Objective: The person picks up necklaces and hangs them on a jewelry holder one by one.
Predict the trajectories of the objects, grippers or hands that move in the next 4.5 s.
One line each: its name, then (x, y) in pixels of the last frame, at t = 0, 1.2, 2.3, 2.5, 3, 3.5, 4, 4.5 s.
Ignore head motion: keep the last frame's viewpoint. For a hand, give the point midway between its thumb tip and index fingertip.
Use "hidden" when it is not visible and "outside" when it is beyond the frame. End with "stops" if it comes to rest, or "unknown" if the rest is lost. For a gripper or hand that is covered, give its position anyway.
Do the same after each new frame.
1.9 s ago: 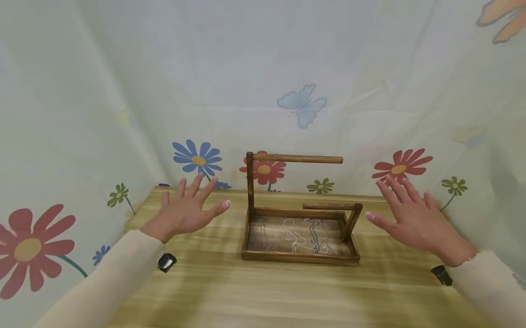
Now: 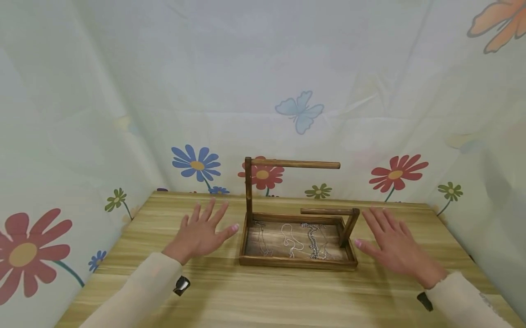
left hand: (228, 212) (239, 219) (246, 225) stops
right hand: (350, 224) (345, 229) (343, 240) (343, 244) (343, 243) (335, 240) (324, 240) (318, 242)

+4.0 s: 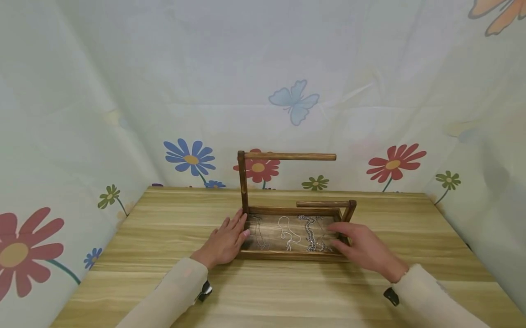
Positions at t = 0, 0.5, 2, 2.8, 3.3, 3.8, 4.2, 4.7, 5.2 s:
thin silver chain necklace: (320, 237) (320, 237) (320, 237) (321, 236) (322, 235) (321, 234) (319, 234) (319, 232) (319, 225)
right hand: (321, 233) (314, 236) (319, 241) (318, 238) (317, 232) (316, 226) (313, 226) (313, 221) (315, 208)

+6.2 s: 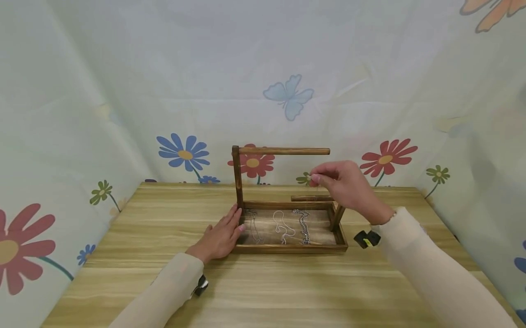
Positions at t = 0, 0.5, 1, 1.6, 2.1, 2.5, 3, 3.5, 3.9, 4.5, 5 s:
thin silver chain necklace: (309, 200) (294, 195) (280, 191) (282, 181) (292, 178) (305, 173) (324, 170) (333, 167) (338, 166) stops
right hand: (305, 178) (289, 169) (277, 166) (276, 156) (289, 149) (302, 146) (319, 144) (331, 140) (335, 140) stops

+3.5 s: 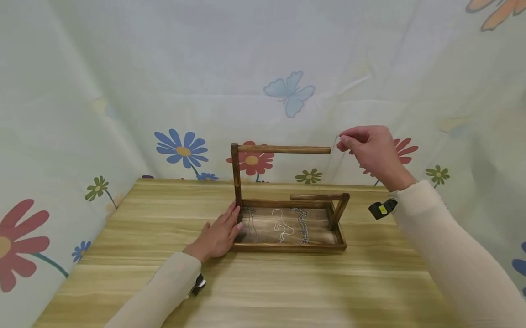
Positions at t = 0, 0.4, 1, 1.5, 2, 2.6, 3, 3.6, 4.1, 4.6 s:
thin silver chain necklace: (334, 167) (339, 165) (340, 165) (338, 162) (334, 161) (328, 161) (323, 161) (309, 162) (298, 163) (288, 162)
right hand: (332, 139) (336, 139) (338, 139) (337, 136) (332, 133) (324, 132) (319, 132) (306, 133) (296, 133) (285, 132)

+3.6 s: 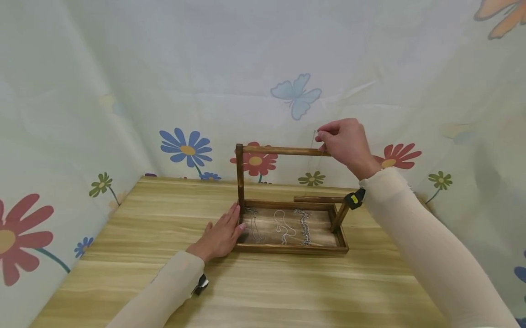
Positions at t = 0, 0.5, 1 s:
thin silver chain necklace: (314, 164) (303, 165) (293, 163)
right hand: (311, 135) (302, 135) (291, 133)

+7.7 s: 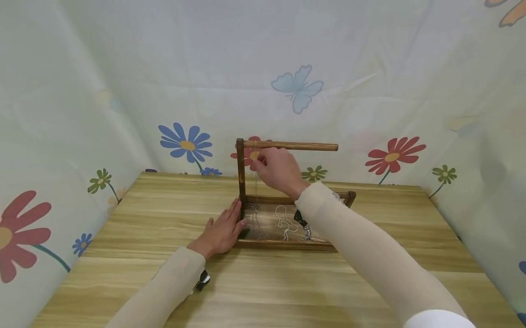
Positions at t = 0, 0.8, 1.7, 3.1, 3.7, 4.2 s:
right hand: (249, 165) (267, 191) (302, 233) (301, 227) (303, 229) (300, 224)

